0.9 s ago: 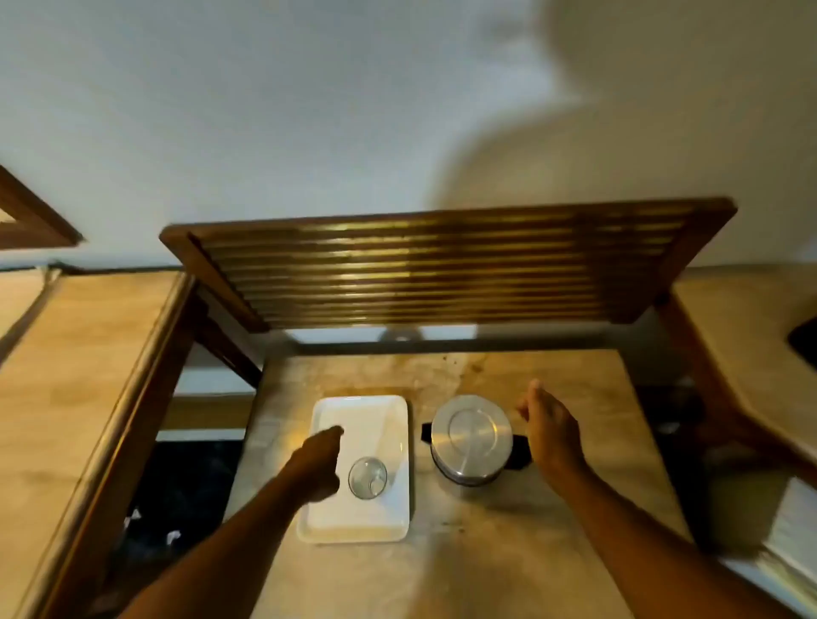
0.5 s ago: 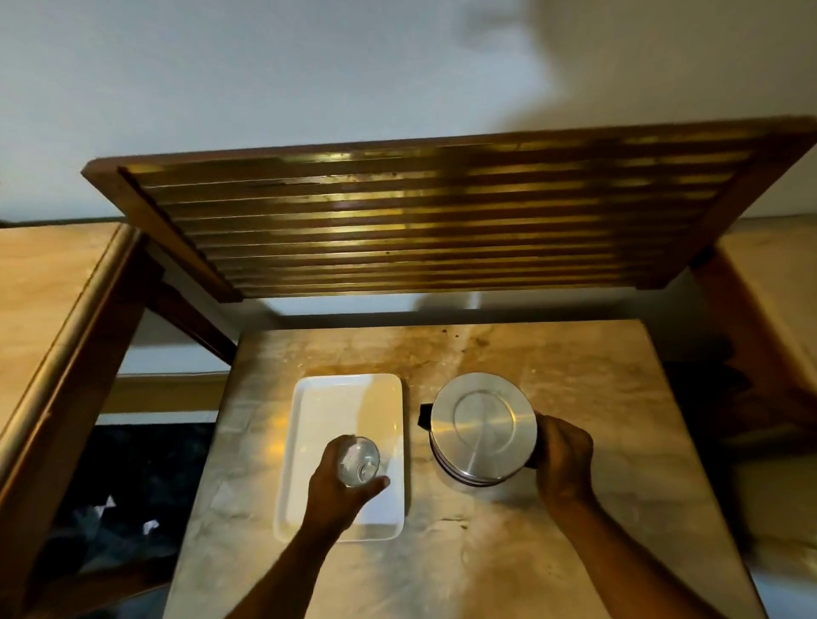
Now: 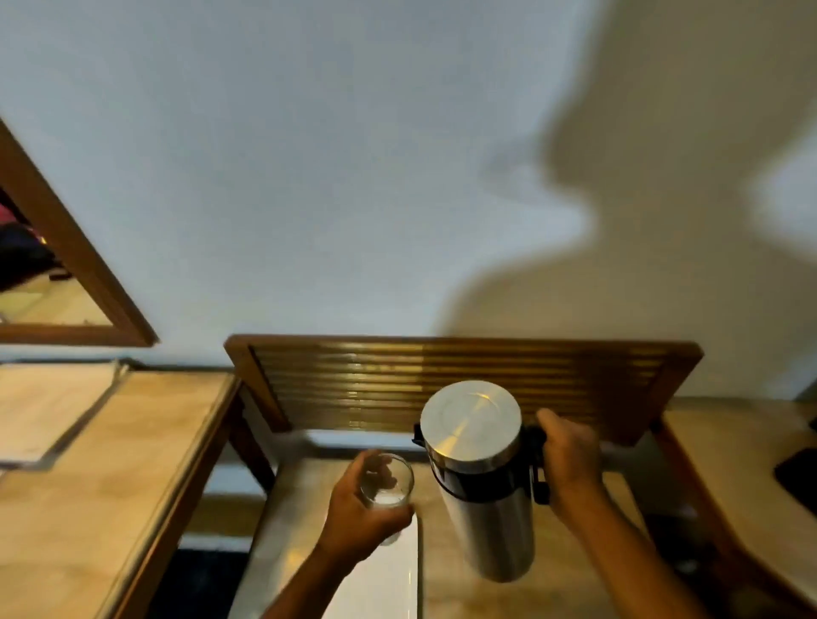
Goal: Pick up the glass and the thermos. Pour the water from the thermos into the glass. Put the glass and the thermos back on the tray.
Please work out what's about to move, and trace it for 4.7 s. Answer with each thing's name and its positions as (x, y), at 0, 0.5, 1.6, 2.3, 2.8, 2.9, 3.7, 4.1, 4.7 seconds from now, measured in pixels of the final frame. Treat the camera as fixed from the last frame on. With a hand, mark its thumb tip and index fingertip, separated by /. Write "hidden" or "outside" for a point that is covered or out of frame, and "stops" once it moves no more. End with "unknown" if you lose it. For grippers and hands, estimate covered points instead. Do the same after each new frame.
clear drinking glass: (387, 493) (319, 229) (310, 186) (327, 180) (303, 188) (297, 188) (360, 415) (376, 512) (387, 536)
steel thermos with blue band: (483, 482) outside hidden hidden hidden hidden (467, 437) (465, 503) (469, 512)
left hand: (414, 512)/(392, 458) (399, 217)/(363, 129) (409, 151)/(351, 26) (435, 164)/(373, 2) (393, 151)/(341, 32) (381, 159)/(335, 36) (390, 441)/(364, 377) (397, 537)/(374, 492) (405, 561)/(383, 519)
right hand: (533, 416)/(532, 437) outside unknown

